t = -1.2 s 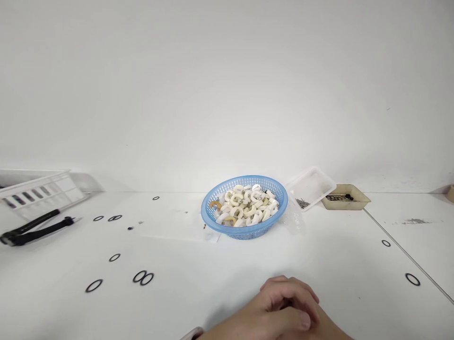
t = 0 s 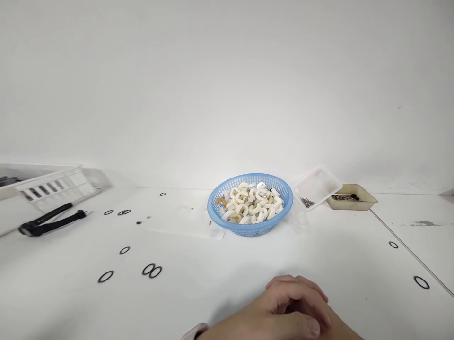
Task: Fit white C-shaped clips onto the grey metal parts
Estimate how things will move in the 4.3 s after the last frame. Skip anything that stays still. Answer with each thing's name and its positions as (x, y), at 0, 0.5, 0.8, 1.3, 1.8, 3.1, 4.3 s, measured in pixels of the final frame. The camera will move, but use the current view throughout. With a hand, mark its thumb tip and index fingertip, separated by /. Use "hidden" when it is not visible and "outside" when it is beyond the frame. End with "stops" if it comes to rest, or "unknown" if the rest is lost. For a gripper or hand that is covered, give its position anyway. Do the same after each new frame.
left hand: (323, 336)/(333, 330) outside/(334, 333) outside/(335, 335) outside/(333, 334) outside/(334, 335) outside/(339, 331) outside/(341, 337)
right hand: (278, 336)/(269, 316) outside/(270, 315) outside/(274, 319) (277, 328)/(273, 317) (276, 331)/(271, 316) outside/(270, 320) (274, 333)/(269, 319)

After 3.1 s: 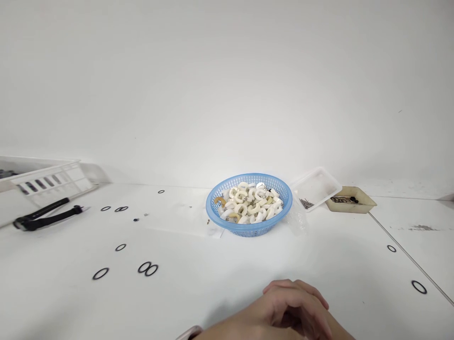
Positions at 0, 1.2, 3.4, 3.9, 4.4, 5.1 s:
grey metal carburetor body: hidden hidden (134, 196) (135, 196) (198, 166) (312, 276)
left hand: outside/(337, 335) outside (133, 195)/(126, 190) (140, 193)/(133, 186) (197, 179)/(199, 152) (304, 303)/(295, 248)
right hand: outside/(267, 322) (270, 336)/(266, 321) unknown

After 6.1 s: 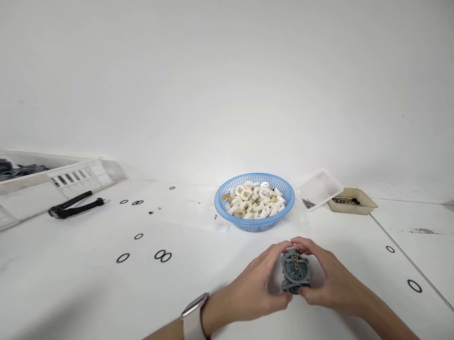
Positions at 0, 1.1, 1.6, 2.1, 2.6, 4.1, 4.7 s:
grey metal carburetor body: (295, 270) (295, 277) (295, 279) (293, 275) (292, 273) (298, 273) (297, 275)
white C-shaped clip: hidden hidden (264, 212) (297, 265) (293, 267) stops
left hand: (285, 300)/(298, 244) (296, 301)/(288, 268) (298, 307)/(287, 270) (287, 291)/(295, 256) (286, 296)/(296, 256) (296, 276)/(299, 262) (298, 278)/(302, 262)
right hand: (307, 291)/(290, 242) (264, 202)/(259, 202) (258, 209)/(259, 211) (305, 265)/(300, 270) (302, 277)/(295, 279) (313, 235)/(307, 239) (311, 230)/(307, 233)

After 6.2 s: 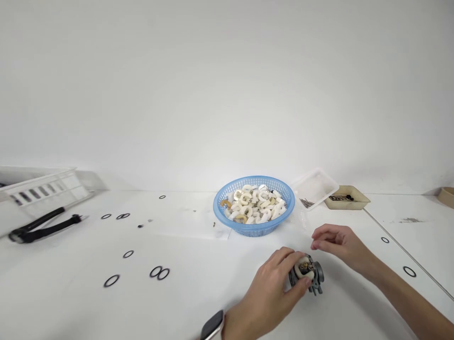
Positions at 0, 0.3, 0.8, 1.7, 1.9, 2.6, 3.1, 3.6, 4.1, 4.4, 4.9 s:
small metal pin: (310, 219) (312, 253) (315, 251) (319, 247) (320, 247) (314, 253) hidden hidden hidden hidden hidden
right hand: (313, 240)/(312, 240) (312, 251)/(312, 257) (313, 249)/(313, 253) (311, 249)/(308, 256) (312, 249)/(308, 257) (315, 248)/(309, 251) (326, 265)/(310, 257) (325, 273)/(308, 262) (323, 273)/(309, 263) (325, 275)/(308, 262) (319, 280)/(305, 262)

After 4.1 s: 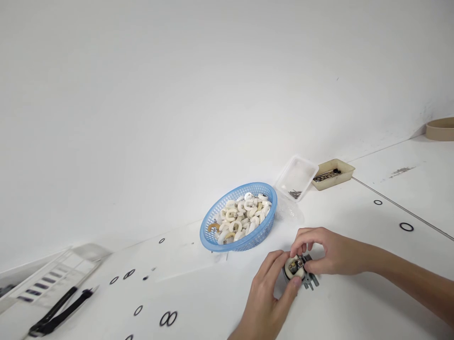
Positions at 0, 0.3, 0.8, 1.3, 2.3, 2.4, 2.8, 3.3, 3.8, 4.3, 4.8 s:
left hand: (295, 274)/(299, 259) (297, 283)/(297, 255) (294, 283)/(296, 256) (294, 275)/(297, 256) (293, 277)/(295, 260) (293, 276)/(295, 259) (293, 278)/(295, 260) (294, 276)/(296, 260) (293, 276)/(295, 259) (293, 276)/(296, 259) (287, 272)/(288, 252)
right hand: (310, 269)/(294, 263) (313, 270)/(293, 262) (305, 279)/(288, 265) (311, 272)/(290, 260) (313, 268)/(291, 264) (313, 268)/(290, 264) (313, 269)/(291, 265) (311, 268)/(291, 264) (311, 268)/(293, 265) (310, 268)/(294, 266) (314, 297)/(280, 260)

